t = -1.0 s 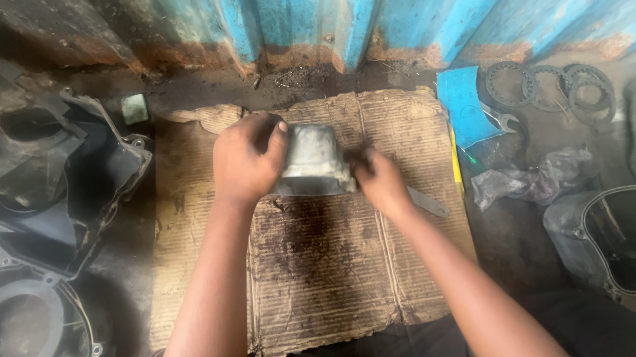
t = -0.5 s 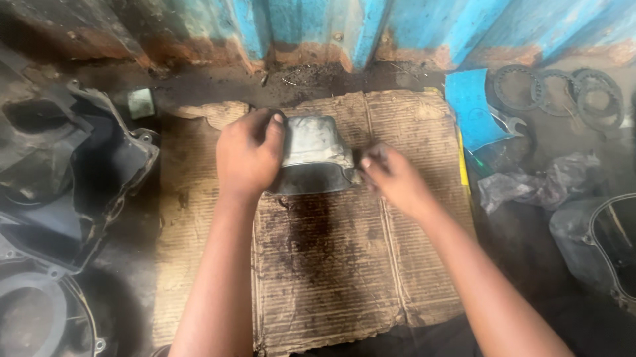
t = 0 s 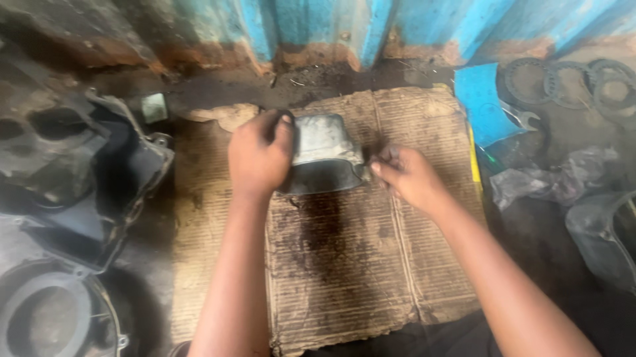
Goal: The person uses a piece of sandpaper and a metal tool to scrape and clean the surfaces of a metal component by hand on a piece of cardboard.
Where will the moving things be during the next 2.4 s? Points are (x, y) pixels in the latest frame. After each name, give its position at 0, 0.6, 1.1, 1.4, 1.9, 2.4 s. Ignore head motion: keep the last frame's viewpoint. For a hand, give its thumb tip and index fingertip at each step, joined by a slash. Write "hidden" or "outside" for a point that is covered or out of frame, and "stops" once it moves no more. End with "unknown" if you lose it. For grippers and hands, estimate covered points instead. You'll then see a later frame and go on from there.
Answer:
small folded piece of dark sandpaper: (374, 167) (372, 161) (382, 187) (378, 175) (378, 167) (377, 169)
right hand: (373, 166)/(375, 168) (372, 165)/(378, 165) (378, 160)/(373, 151) (378, 160)/(371, 156) (373, 163)/(376, 164) (372, 167)/(375, 165)

